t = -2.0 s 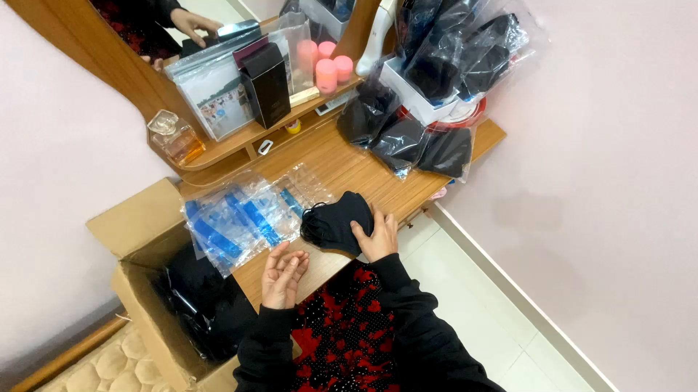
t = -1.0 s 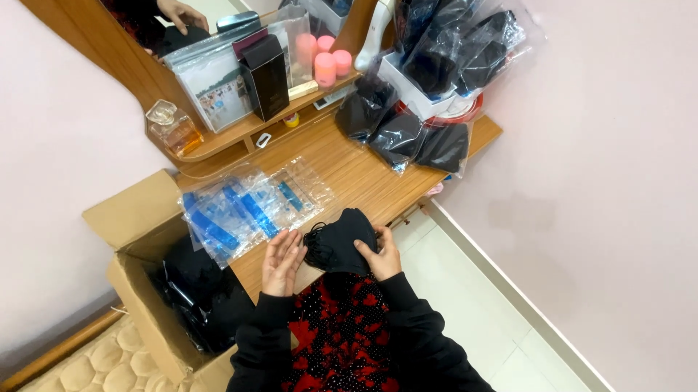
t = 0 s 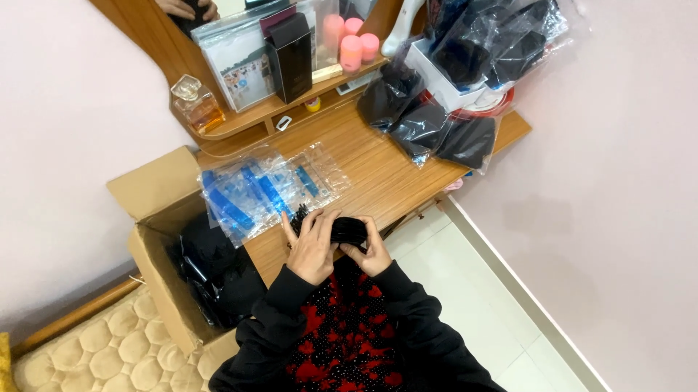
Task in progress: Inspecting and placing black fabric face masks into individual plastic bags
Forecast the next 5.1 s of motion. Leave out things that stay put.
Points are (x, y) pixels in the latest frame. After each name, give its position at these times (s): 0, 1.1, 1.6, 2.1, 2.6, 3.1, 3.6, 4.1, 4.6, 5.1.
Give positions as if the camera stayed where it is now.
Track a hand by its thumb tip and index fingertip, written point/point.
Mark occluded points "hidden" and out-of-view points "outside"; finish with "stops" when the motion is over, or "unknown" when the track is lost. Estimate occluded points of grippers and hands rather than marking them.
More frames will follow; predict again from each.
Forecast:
stack of black face masks: (342, 230) (342, 232) (355, 215) (340, 235) (374, 219) (380, 220) (373, 212) (355, 218) (353, 225) (351, 226)
clear plastic bag with blue strip: (301, 184) (301, 184) (301, 184) (301, 184) (302, 181) (312, 199) (311, 199) (307, 199) (307, 206) (304, 212)
left hand: (337, 247)/(338, 211) (333, 249)/(341, 211) (341, 232)/(299, 201) (305, 221)/(334, 217) (322, 194)/(296, 177) (331, 218)/(319, 200) (331, 206)/(331, 202) (324, 213)/(323, 211) (325, 219)/(325, 218) (325, 219)/(326, 211)
right hand: (337, 246)/(348, 223) (350, 243)/(353, 217) (357, 234)/(368, 213) (351, 237)/(350, 227) (385, 217)/(383, 215) (389, 217)/(392, 217) (381, 208)/(384, 209) (351, 213)/(358, 216) (350, 217)/(356, 215) (351, 218)/(357, 221)

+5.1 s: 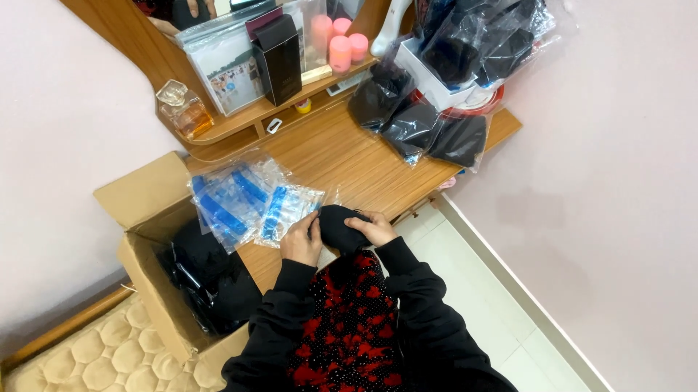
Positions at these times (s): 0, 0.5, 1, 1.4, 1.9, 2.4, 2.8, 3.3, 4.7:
stack of black face masks: (342, 228) (344, 229) (346, 229) (351, 239) (345, 239) (342, 231) (343, 223) (339, 224) (321, 219)
clear plastic bag with blue strip: (294, 215) (298, 204) (301, 199) (319, 205) (314, 205) (315, 202) (315, 199) (316, 204) (317, 218)
left hand: (316, 221)/(317, 213) (317, 224)/(321, 217) (325, 228)/(331, 222) (340, 238)/(344, 229) (327, 228)/(307, 206) (310, 224)/(324, 219) (310, 221)/(331, 222) (317, 225)/(324, 220) (327, 231)/(327, 231)
right hand: (342, 220)/(349, 222) (340, 222)/(346, 220) (336, 224)/(341, 220) (349, 218)/(352, 223) (345, 221)/(351, 228) (350, 213)/(349, 221) (350, 220)/(353, 209) (347, 220)/(354, 207) (357, 220)/(351, 205)

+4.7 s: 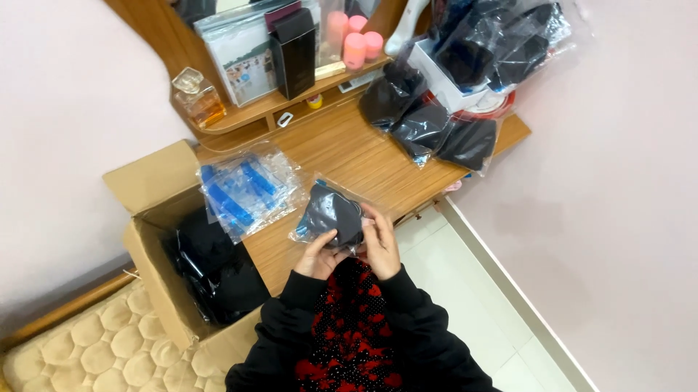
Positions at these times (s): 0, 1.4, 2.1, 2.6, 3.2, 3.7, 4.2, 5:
stack of black face masks: (333, 216) (359, 198) outside (517, 15) stops
clear plastic bag with blue strip: (329, 215) (359, 197) outside (519, 14) stops
left hand: (338, 228)/(338, 229) (342, 222)/(336, 204) (335, 221)/(339, 215) (337, 221)/(342, 215) (266, 254)/(265, 249) (207, 250)/(193, 247) (212, 224)/(177, 240) (207, 227)/(178, 234)
right hand: (367, 219)/(362, 203) (365, 206)/(374, 191) (561, 3)/outside (570, 3)/(594, 6) (339, 205)/(341, 180) (334, 209)/(342, 182) (334, 213)/(340, 189) (334, 211)/(338, 192)

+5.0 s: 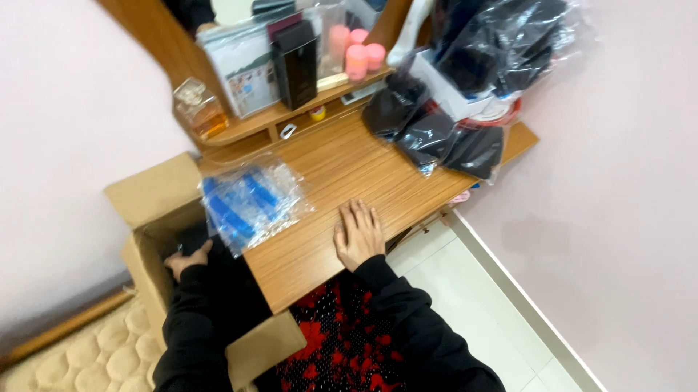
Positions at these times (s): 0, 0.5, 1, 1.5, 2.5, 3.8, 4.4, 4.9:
stack of black face masks: (192, 242) (130, 254) (271, 249) (322, 250) (345, 216) (302, 237) (294, 228) (300, 230)
black fabric face mask: hidden hidden hidden hidden hidden (325, 222) (359, 211) (358, 212)
left hand: (208, 245)/(179, 253) (135, 250)/(77, 258) (274, 257)/(217, 218) (323, 261)/(314, 230) (336, 254)/(335, 240) (323, 245)/(318, 227) (302, 238)/(297, 225) (311, 243)/(304, 224)
right hand: (336, 226)/(340, 207) (334, 227)/(340, 206) (343, 237)/(338, 202) (329, 262)/(331, 236) (349, 222)/(360, 205) (336, 232)/(337, 228) (371, 211)/(376, 207) (369, 217)/(379, 200)

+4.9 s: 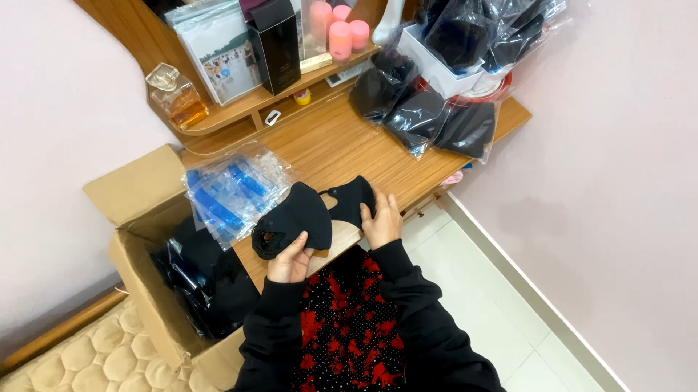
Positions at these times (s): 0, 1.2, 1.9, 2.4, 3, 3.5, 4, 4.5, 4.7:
black fabric face mask: hidden hidden hidden (303, 218) (303, 216) (354, 200) stops
left hand: (305, 235)/(297, 216) (309, 234)/(301, 223) (316, 236)/(305, 223) (313, 239)/(306, 229) (308, 237)/(301, 226) (299, 233)/(293, 221) (303, 235)/(296, 224) stops
right hand: (363, 205)/(373, 188) (366, 207)/(362, 201) (326, 222)/(329, 196) (314, 234)/(312, 228) (339, 217)/(338, 213) (366, 207)/(375, 200) (365, 212)/(382, 191) (363, 212)/(367, 199) (364, 213)/(367, 200)

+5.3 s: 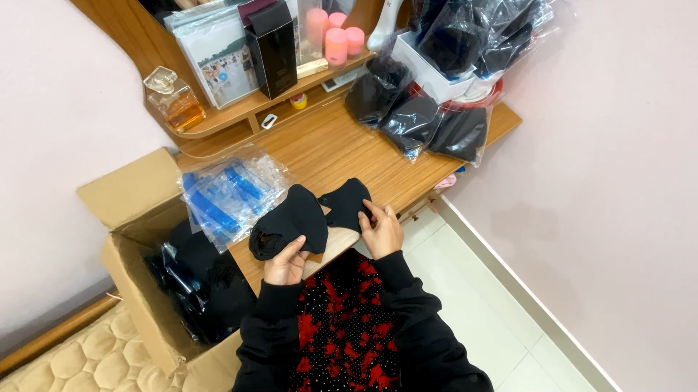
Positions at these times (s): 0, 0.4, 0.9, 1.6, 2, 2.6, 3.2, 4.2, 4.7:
black fabric face mask: hidden hidden hidden (301, 218) (293, 224) (348, 204) stops
right hand: (361, 214)/(364, 202) (348, 217)/(342, 208) (323, 228)/(323, 212) (328, 229)/(326, 224) (319, 238)/(312, 235) (367, 209)/(370, 202) (364, 213)/(365, 199) (361, 215)/(359, 201) (362, 215)/(359, 201)

